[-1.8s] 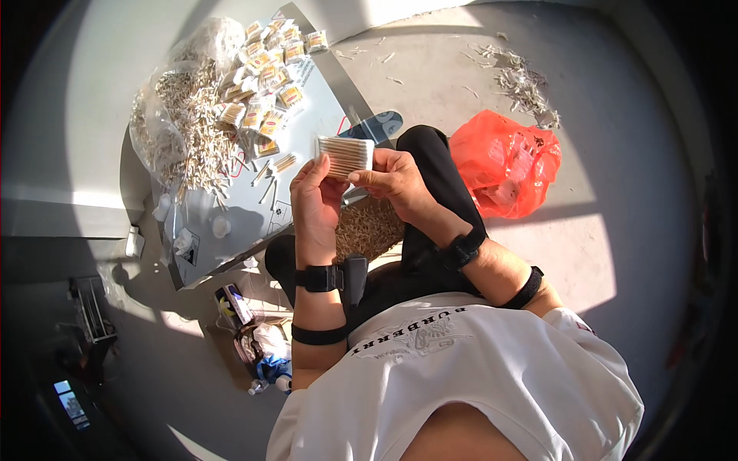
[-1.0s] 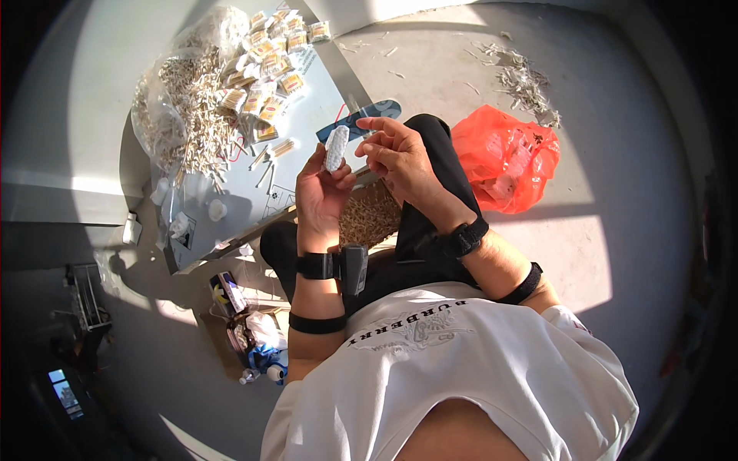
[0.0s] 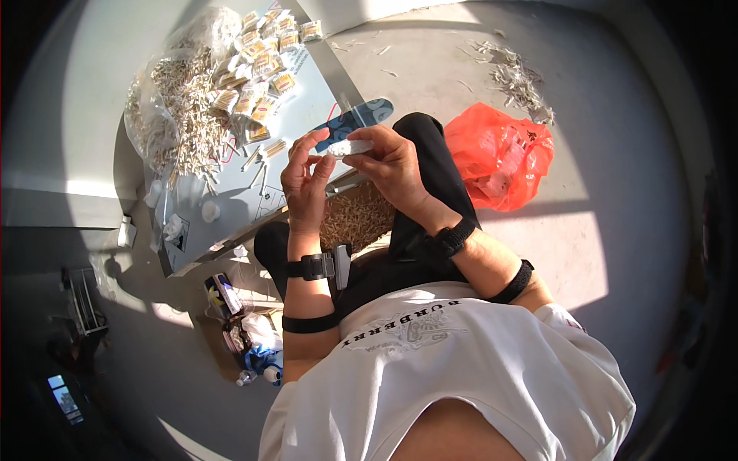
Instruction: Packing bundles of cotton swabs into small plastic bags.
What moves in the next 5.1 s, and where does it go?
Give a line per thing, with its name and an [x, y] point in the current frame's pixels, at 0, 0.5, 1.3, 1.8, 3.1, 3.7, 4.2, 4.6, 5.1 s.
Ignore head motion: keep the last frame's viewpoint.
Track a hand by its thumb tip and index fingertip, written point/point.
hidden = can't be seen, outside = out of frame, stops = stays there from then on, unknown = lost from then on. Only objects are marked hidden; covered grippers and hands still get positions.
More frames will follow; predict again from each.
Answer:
small plastic bag of cotton swabs: [348, 149] [349, 168] [356, 156] [361, 162] [367, 171] [372, 179] [359, 159] [356, 151] [356, 159]
left hand: [334, 153]/[326, 133] [317, 147]/[329, 144] [339, 146]/[341, 164] [342, 150]/[341, 167] [350, 162]/[347, 157] [360, 187]/[367, 162] [344, 157]/[340, 153] [346, 145]/[344, 142] [353, 156]/[348, 152]
right hand: [349, 159]/[350, 140] [353, 149]/[355, 147] [372, 140]/[371, 147] [373, 128]/[361, 143] [368, 136]/[358, 151] [360, 146]/[354, 161] [378, 125]/[362, 131] [362, 146]/[357, 141] [364, 151]/[366, 150]

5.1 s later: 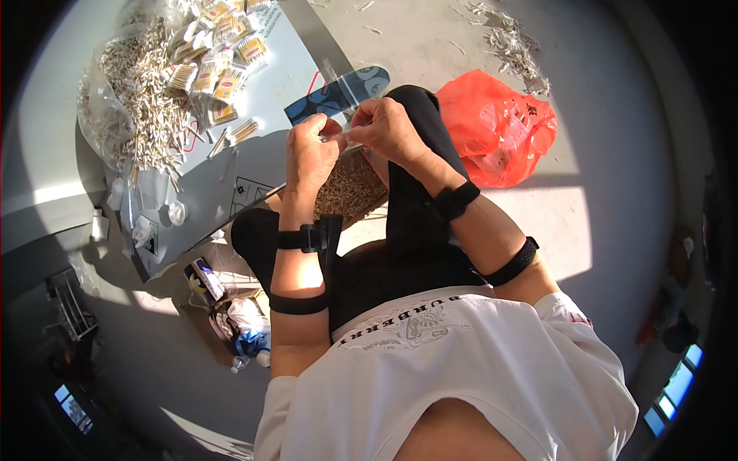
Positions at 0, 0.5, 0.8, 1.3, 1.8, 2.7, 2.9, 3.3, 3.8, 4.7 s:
left hand: [341, 135]/[334, 131] [340, 141]/[338, 135] [337, 140]/[337, 131] [329, 138]/[330, 137] [341, 144]/[340, 134] [335, 146]/[336, 137] [329, 145]/[332, 138] [341, 142]/[335, 135] [329, 145]/[338, 136] [342, 146]/[341, 132]
right hand: [355, 130]/[357, 128] [356, 131]/[356, 133] [356, 129]/[352, 133] [355, 133]/[359, 129] [355, 134]/[354, 125] [354, 146]/[352, 134] [355, 141]/[353, 134] [348, 146]/[356, 139] [355, 137]/[351, 138] [365, 133]/[355, 131]

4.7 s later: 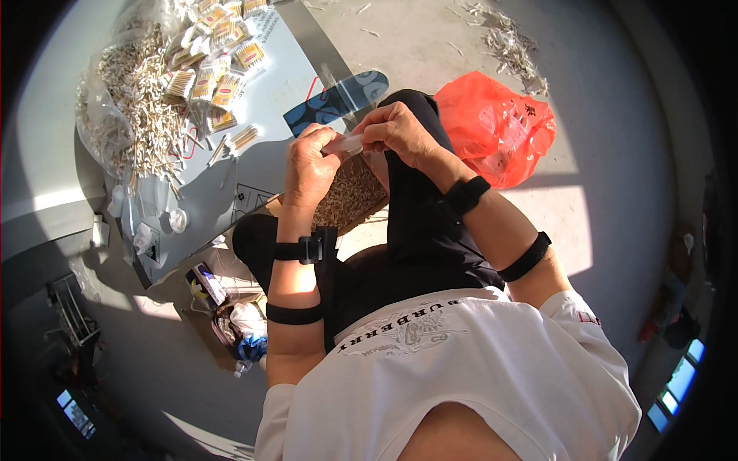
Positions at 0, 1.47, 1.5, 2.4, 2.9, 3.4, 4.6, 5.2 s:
left hand: [341, 152]/[340, 138] [333, 153]/[334, 149] [332, 154]/[333, 150] [331, 153]/[332, 149] [321, 154]/[326, 147] [319, 153]/[323, 150] [323, 154]/[327, 149] [315, 153]/[322, 148]
right hand: [365, 138]/[354, 137] [351, 148]/[352, 144] [351, 149]/[352, 145] [348, 146]/[349, 143] stops

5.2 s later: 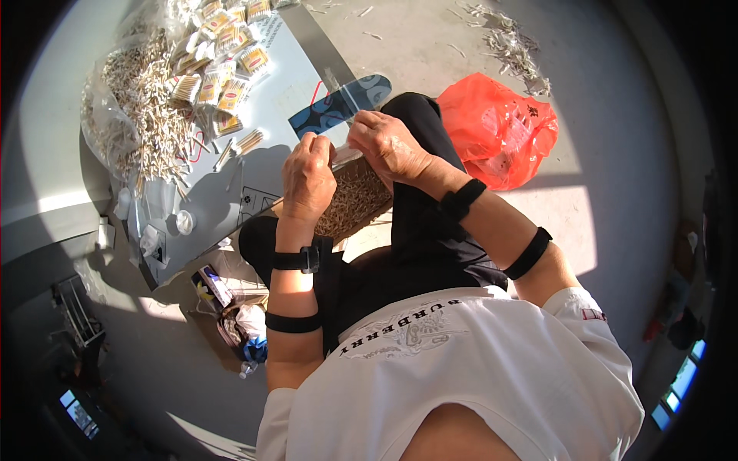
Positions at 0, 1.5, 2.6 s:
left hand: [320, 157]/[327, 152] [341, 159]/[337, 144] [337, 146]/[334, 148]
right hand: [354, 145]/[356, 143] [359, 153]/[349, 137] [337, 149]/[351, 146]

